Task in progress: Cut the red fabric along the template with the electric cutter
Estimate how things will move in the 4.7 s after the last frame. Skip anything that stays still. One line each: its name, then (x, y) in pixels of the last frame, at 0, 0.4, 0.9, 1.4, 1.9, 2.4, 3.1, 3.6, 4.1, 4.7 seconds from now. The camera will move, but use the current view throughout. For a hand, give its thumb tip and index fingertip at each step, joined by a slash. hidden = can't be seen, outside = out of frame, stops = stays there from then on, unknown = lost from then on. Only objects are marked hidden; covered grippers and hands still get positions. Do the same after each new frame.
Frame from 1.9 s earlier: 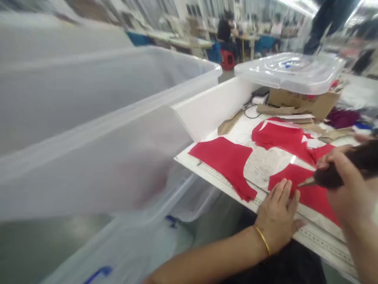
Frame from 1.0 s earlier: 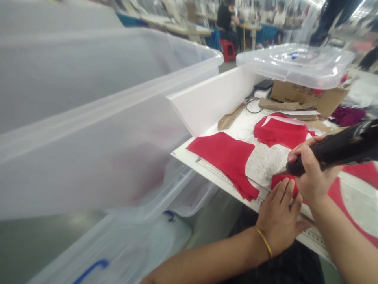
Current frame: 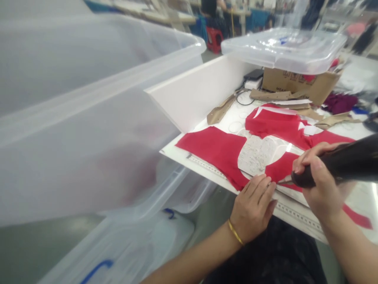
black electric cutter: (343, 163) (365, 173) outside outside outside outside outside outside (373, 120) (368, 124)
left hand: (275, 199)/(279, 183) (275, 194)/(278, 180) (279, 194)/(282, 180) (297, 192)/(315, 184) (300, 193)/(322, 187) (306, 203)/(330, 199) (312, 204)/(337, 201) (298, 181)/(310, 176) (303, 191)/(304, 175) (302, 194)/(303, 176)
right hand: (309, 155)/(319, 147) (334, 162)/(346, 157) (358, 168)/(372, 165) outside outside outside outside (372, 139)/outside (333, 119)/(343, 122) (326, 123)/(338, 122)

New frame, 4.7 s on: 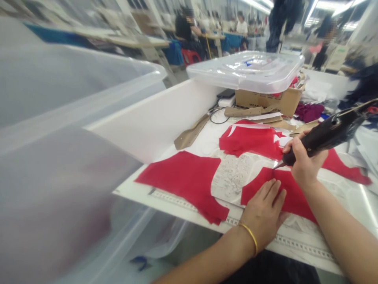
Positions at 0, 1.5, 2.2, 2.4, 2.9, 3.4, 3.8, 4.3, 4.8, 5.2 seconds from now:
black electric cutter: (325, 136) (358, 142) (365, 147) (364, 145) (363, 154) (328, 145) (311, 140) (309, 146) (329, 149) (342, 170)
left hand: (285, 211)/(284, 191) (302, 235)/(295, 202) (301, 235)/(295, 202) (299, 230)/(295, 202) (234, 174)/(239, 172) (272, 216)/(270, 195) (273, 218)/(269, 195) (270, 217)/(267, 196) (247, 185)/(243, 184) (242, 184)/(237, 192)
right hand: (290, 138)/(301, 136) (324, 138)/(332, 142) (334, 141)/(343, 144) (332, 142)/(342, 144) (348, 145)/(370, 146) (296, 148)/(311, 142) (274, 142)/(286, 139) (268, 151)/(279, 145) (298, 147)/(312, 141) (316, 199)/(322, 189)

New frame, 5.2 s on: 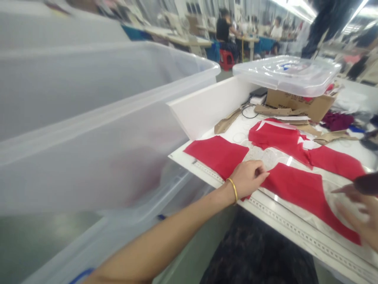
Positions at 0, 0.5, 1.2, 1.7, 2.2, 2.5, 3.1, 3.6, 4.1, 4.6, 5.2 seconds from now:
black electric cutter: (366, 185) hidden hidden outside stops
red fabric panel: (298, 188) (272, 158) (226, 162) (226, 159) (221, 155) stops
red fabric panel: (335, 162) (335, 162) (335, 162) (335, 162) (335, 162) (332, 163) (321, 174) (301, 196) (302, 195) (302, 197) (298, 198)
left hand: (265, 173)/(261, 178) (230, 128)/(232, 128) (196, 148)/(202, 149) (233, 153)/(231, 150) (305, 166)/(305, 166) (307, 161)/(304, 165) (319, 160)/(305, 167) (283, 169)/(282, 170) (287, 190)/(293, 189) (296, 170)/(297, 171) (296, 166)/(296, 162)

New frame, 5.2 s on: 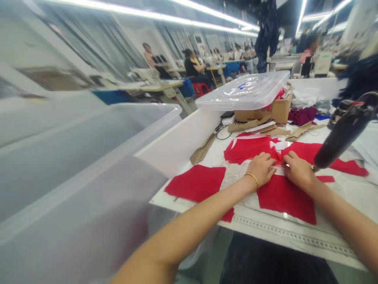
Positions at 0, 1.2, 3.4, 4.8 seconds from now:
black electric cutter: (346, 133) (346, 133) outside hidden
red fabric panel: (286, 197) (284, 199) (279, 187) (279, 187)
left hand: (275, 168)/(275, 164) (269, 188)/(257, 189) (344, 217)/(333, 186) (302, 197)/(308, 190)
right hand: (284, 164)/(282, 165) (331, 186)/(338, 193) (350, 143)/(372, 137) unknown

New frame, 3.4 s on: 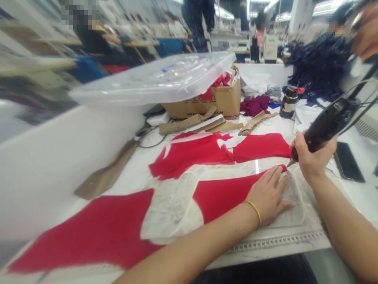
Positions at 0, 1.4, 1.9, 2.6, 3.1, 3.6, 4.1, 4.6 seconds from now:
black electric cutter: (326, 126) hidden (335, 143) (319, 167) (315, 172) (307, 175) (255, 176) (240, 180)
left hand: (297, 205)/(288, 175) (255, 202)/(263, 190) (275, 169)/(272, 168) (259, 199)/(263, 184) (256, 204)/(259, 187) (201, 213)/(224, 199) (198, 215)/(217, 206) (197, 215)/(216, 206)

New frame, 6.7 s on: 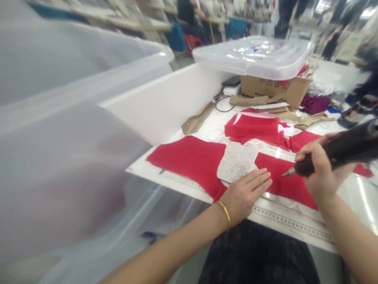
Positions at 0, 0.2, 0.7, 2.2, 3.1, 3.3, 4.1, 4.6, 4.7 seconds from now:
black electric cutter: (343, 148) (324, 126) (301, 113) (312, 152) (324, 122) (326, 122) (356, 134) outside outside
left hand: (251, 188)/(274, 181) (251, 190)/(273, 182) (255, 190)/(270, 184) (259, 193)/(267, 191) (260, 190)/(266, 179) (260, 190)/(266, 179) (260, 190)/(268, 181) (293, 191)/(303, 186) (301, 187)/(309, 183)
right hand: (311, 143)/(319, 141) (287, 126)/(296, 131) (272, 114)/(286, 109) (283, 149)/(287, 143) (292, 121)/(300, 124) (296, 120)/(305, 123) (328, 127)/(331, 132) (349, 132)/(356, 135) (352, 133)/(357, 136)

